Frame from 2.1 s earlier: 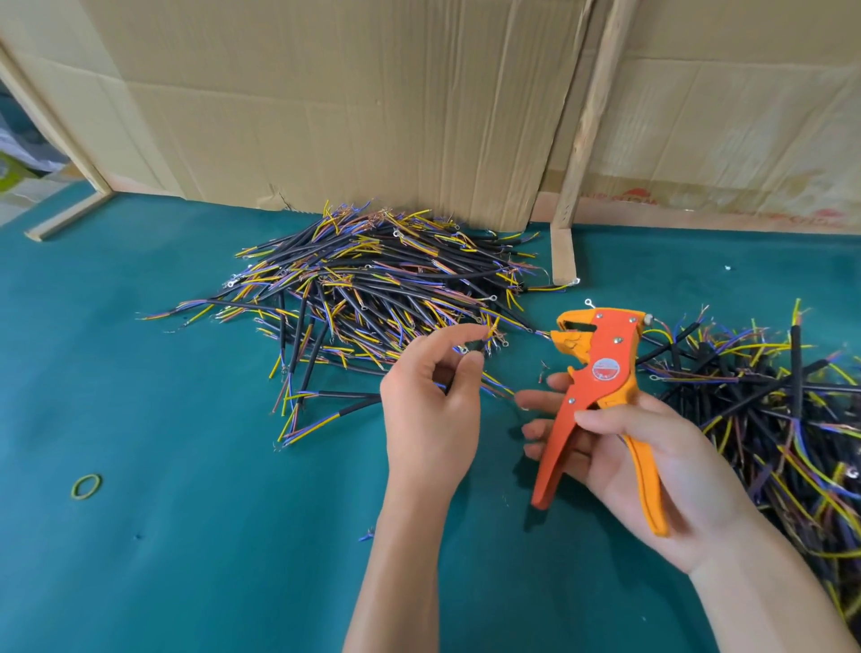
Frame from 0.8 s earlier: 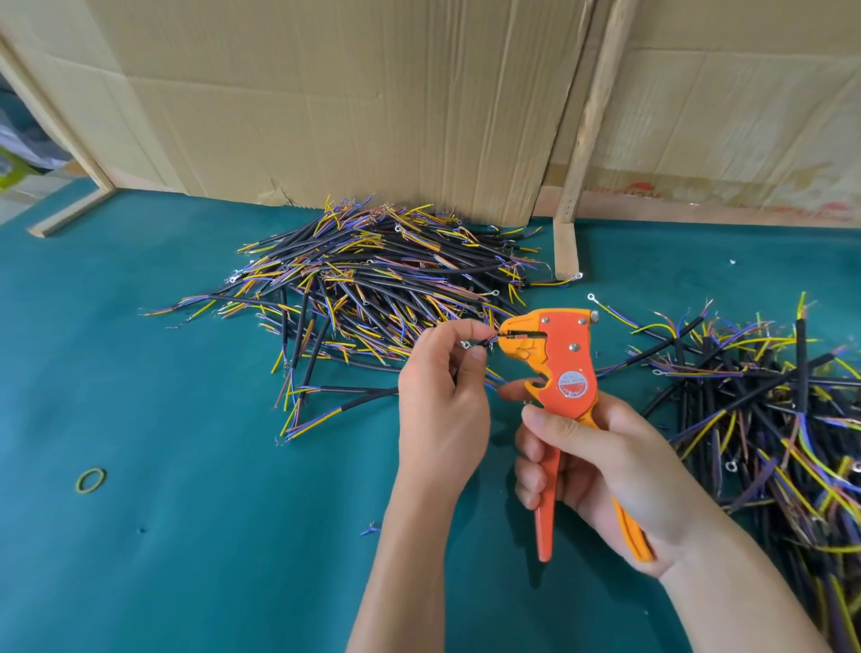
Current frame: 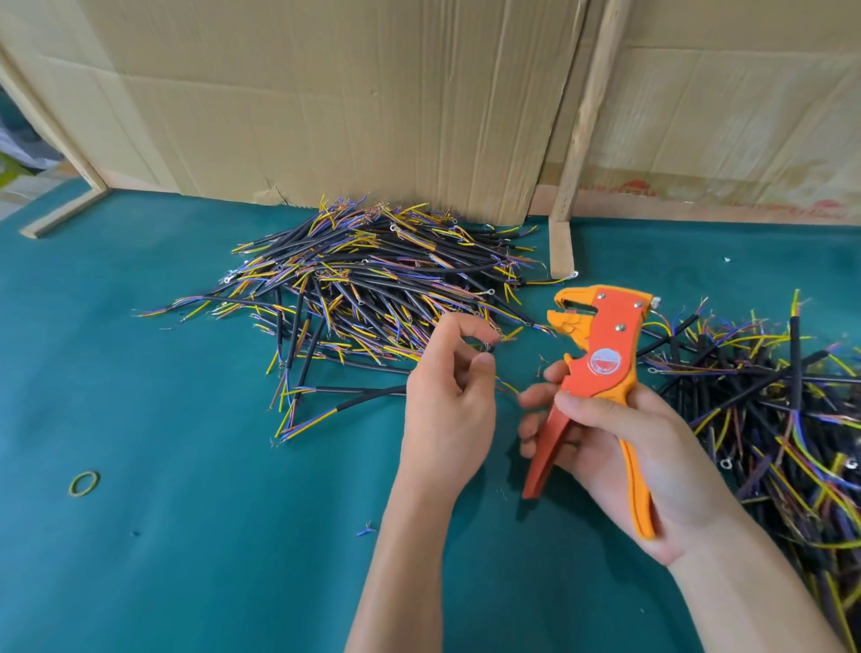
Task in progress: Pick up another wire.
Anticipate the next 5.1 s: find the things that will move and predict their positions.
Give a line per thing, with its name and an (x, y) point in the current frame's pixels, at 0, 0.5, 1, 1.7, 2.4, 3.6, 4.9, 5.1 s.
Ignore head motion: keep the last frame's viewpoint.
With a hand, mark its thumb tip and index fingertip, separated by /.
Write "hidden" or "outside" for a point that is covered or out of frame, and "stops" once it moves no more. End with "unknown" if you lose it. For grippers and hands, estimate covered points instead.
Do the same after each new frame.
orange wire stripper: (600, 381) (605, 374) (575, 386) (581, 389) (575, 403) (572, 414) (566, 394) (567, 400)
black-sleeved wire with colored cores: (467, 366) (483, 377) (489, 374) (469, 371) (447, 371) (456, 378) (448, 369) (445, 367)
left hand: (482, 357)/(501, 343) (514, 360)/(526, 345) (502, 354)/(530, 357) (484, 365)/(515, 349) (479, 362)/(494, 343) (471, 366)/(491, 353) (466, 360)/(484, 347) (460, 354)/(481, 342)
right hand: (551, 415)/(538, 378) (558, 398)/(545, 355) (534, 410)/(507, 369) (550, 406)/(517, 381) (536, 430)/(502, 400) (526, 438)/(502, 431) (544, 455)/(513, 383) (540, 429)/(508, 386)

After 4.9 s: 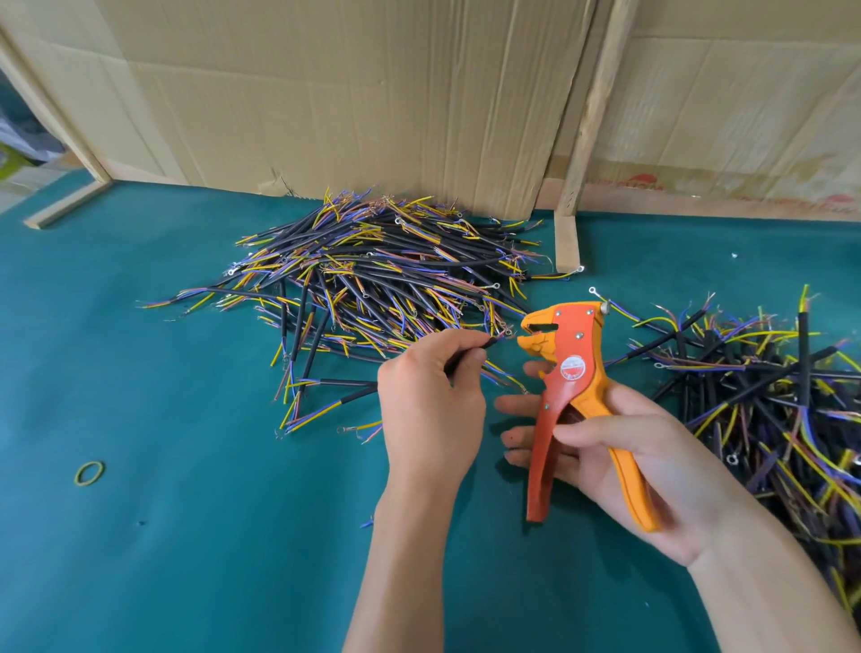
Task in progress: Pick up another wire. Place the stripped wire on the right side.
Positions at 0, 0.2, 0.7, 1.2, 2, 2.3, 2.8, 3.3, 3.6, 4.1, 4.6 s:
orange wire stripper: (573, 388) (574, 394) (570, 400) (574, 399) (582, 394) (593, 387) (604, 386) (603, 388) (605, 383) (637, 368) (655, 361)
black-sleeved wire with colored cores: (453, 362) (451, 360) (448, 351) (451, 352) (451, 358) (456, 358) (578, 285) hidden hidden hidden hidden
black-sleeved wire with colored cores: hidden hidden hidden hidden hidden hidden hidden hidden hidden (510, 348) (517, 419)
left hand: (472, 353)/(490, 340) (466, 347)/(487, 335) (460, 345)/(481, 331) (463, 345)/(486, 331) (467, 346)/(487, 333) (478, 347)/(498, 334) (573, 302)/(569, 239) (534, 251)/(532, 247) (462, 261)/(468, 259) (497, 371)/(497, 365) (457, 484)/(481, 480)
right hand: (550, 449)/(519, 376) (547, 423)/(514, 379) (538, 442)/(506, 388) (534, 434)/(503, 393) (530, 423)/(503, 399) (531, 405)/(531, 419) (539, 415)/(521, 385) (560, 421)/(529, 393) (569, 410)/(535, 386) (585, 394)/(551, 357) (614, 380)/(559, 346)

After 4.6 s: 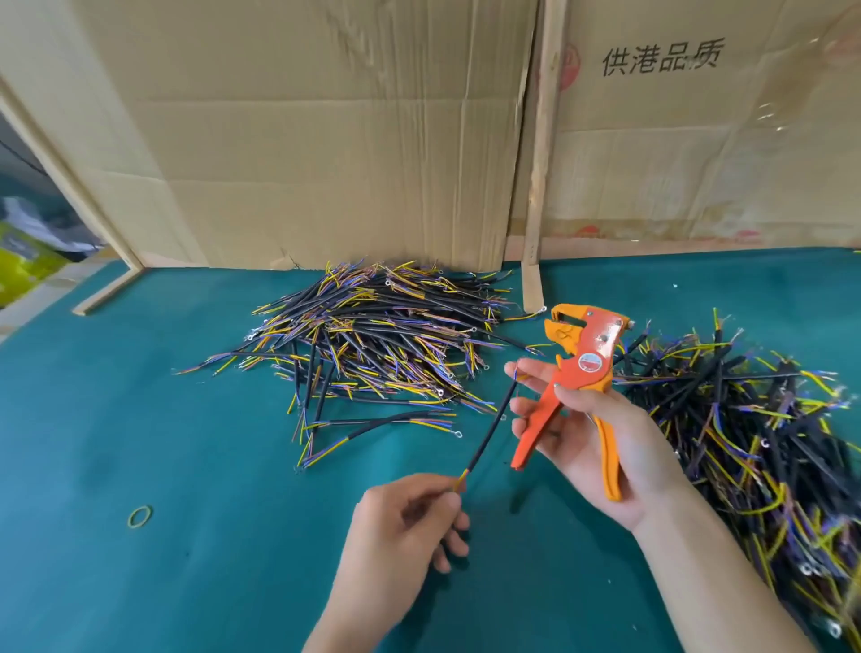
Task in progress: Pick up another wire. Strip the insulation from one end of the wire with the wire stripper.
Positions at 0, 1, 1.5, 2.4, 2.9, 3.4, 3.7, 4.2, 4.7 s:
orange wire stripper: (585, 377) (604, 377) (560, 389) (545, 395) (561, 387) (546, 398) (545, 404) (539, 404) (535, 408)
black-sleeved wire with colored cores: (488, 435) (489, 423) (468, 405) (468, 386) (454, 374) (430, 389) stops
left hand: (446, 497)/(465, 490) (408, 487)/(421, 499) (482, 384)/(502, 376) (492, 365)/(511, 376) (472, 352)/(487, 355) (455, 366)/(469, 350) (459, 373)/(459, 375) (468, 376)/(474, 373) (463, 373)/(470, 367)
right hand: (553, 395)/(516, 373) (577, 388)/(535, 363) (529, 417)/(497, 374) (511, 425)/(493, 387) (532, 407)/(499, 371) (516, 418)/(486, 395) (517, 426)/(484, 407) (517, 436)/(482, 409) (507, 456)/(478, 411)

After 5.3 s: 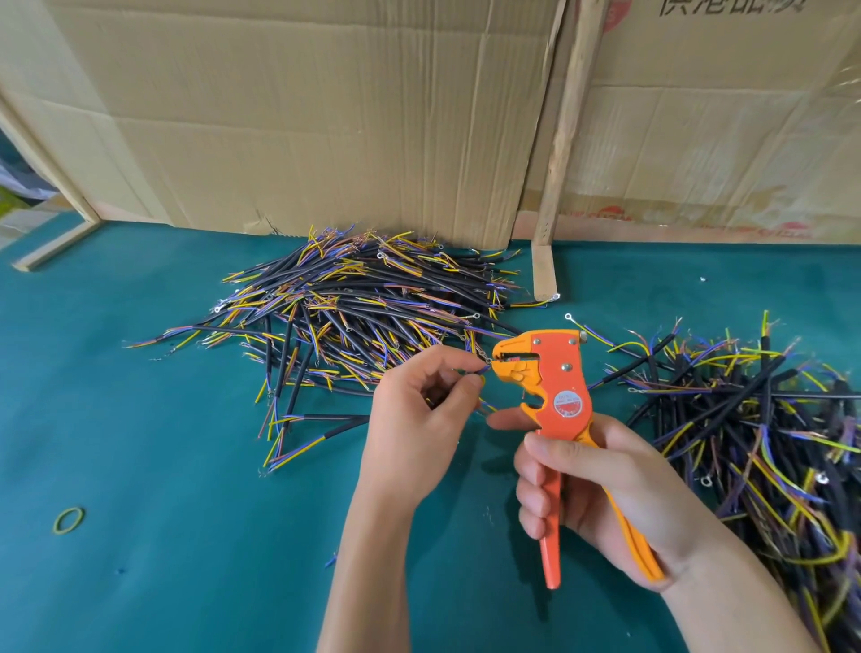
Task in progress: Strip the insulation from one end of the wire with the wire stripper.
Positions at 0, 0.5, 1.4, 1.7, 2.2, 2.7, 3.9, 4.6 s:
orange wire stripper: (568, 421) (577, 408) (559, 420) (563, 421) (564, 419) (564, 419) (595, 407) (554, 423)
left hand: (471, 376)/(485, 371) (469, 374)/(481, 369) (474, 371)/(485, 370) (476, 373)/(485, 371) (471, 373)/(480, 371) (472, 373)/(483, 370) (465, 364)/(479, 359) (452, 365)/(480, 347)
right hand: (520, 446)/(486, 431) (534, 417)/(495, 412) (515, 453)/(481, 425) (523, 451)/(486, 428) (533, 448)/(490, 427) (521, 442)/(488, 428) (549, 431)/(524, 408) (517, 460)/(491, 433)

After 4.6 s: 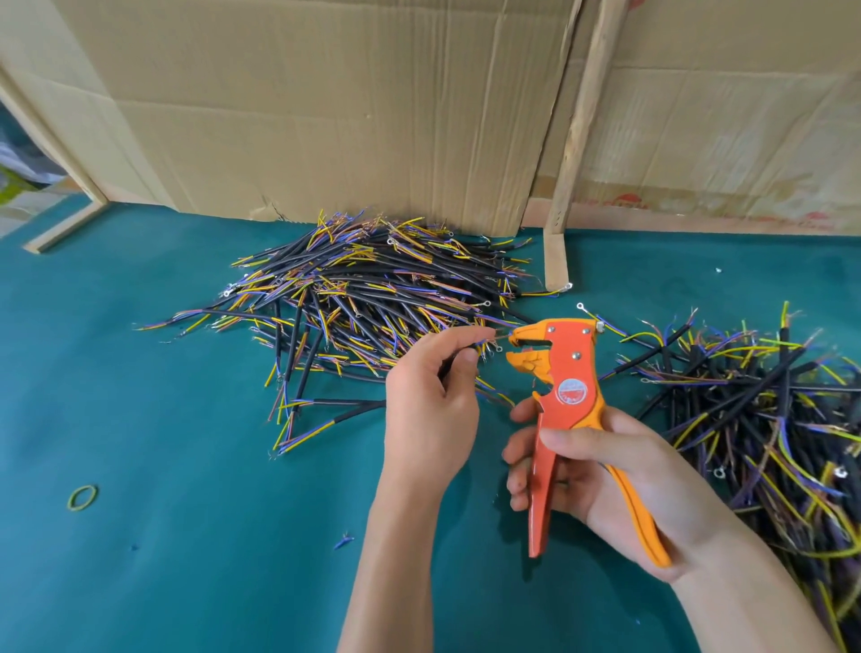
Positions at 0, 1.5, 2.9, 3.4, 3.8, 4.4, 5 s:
orange wire stripper: (569, 411) (588, 410) (583, 414) (579, 414) (582, 413) (610, 393) (642, 375)
black-sleeved wire with colored cores: (445, 368) (461, 381) (460, 381) (461, 384) (463, 385) (443, 367) (480, 385)
left hand: (464, 353)/(492, 335) (476, 362)/(508, 342) (474, 359)/(505, 348) (477, 358)/(504, 344) (477, 361)/(505, 346) (468, 354)/(479, 346) (504, 379)/(529, 371)
right hand: (532, 447)/(503, 420) (544, 440)/(515, 426) (552, 456)/(509, 419) (539, 452)/(504, 425) (535, 446)/(504, 431) (568, 421)/(528, 395) (602, 401)/(558, 361)

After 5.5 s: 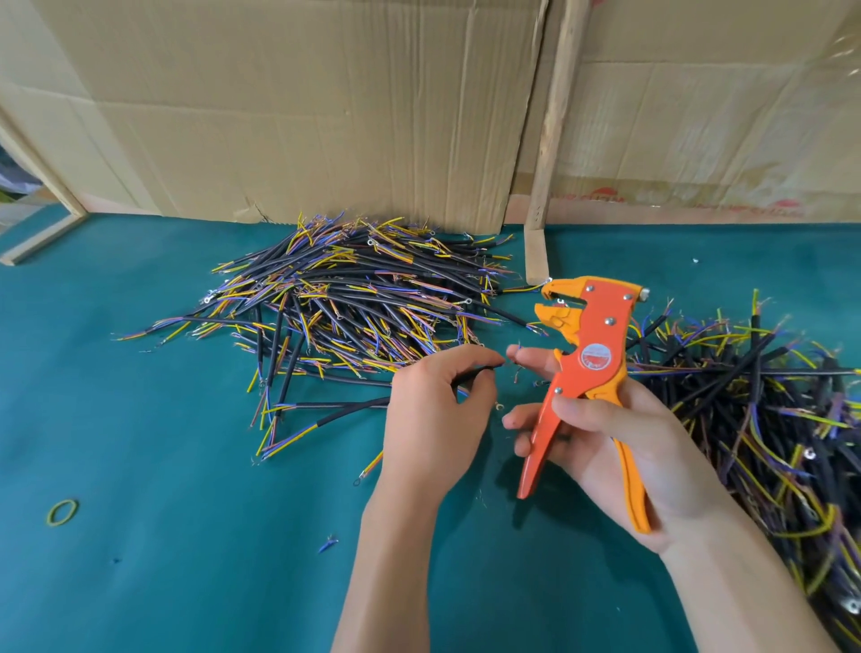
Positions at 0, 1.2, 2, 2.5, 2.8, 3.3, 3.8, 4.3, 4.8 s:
orange wire stripper: (591, 376) (551, 403) (555, 402) (564, 393) (607, 380) (546, 405) (548, 407) (551, 405) (565, 395)
black-sleeved wire with colored cores: (463, 380) (427, 369) (430, 372) (434, 371) (429, 370) (427, 363) (431, 366) (431, 366) (437, 365)
left hand: (482, 374)/(506, 361) (456, 348)/(471, 339) (461, 350)/(476, 345) (463, 353)/(479, 346) (457, 349)/(472, 344) (447, 353)/(472, 342) (448, 354)/(476, 342) (446, 354)/(475, 341) (458, 350)/(482, 342)
right hand: (547, 409)/(521, 365) (522, 443)/(480, 412) (513, 429)/(479, 418) (514, 405)/(481, 402) (565, 399)/(523, 380) (511, 435)/(471, 416) (500, 444)/(474, 423) (503, 444)/(474, 425) (509, 422)/(481, 412)

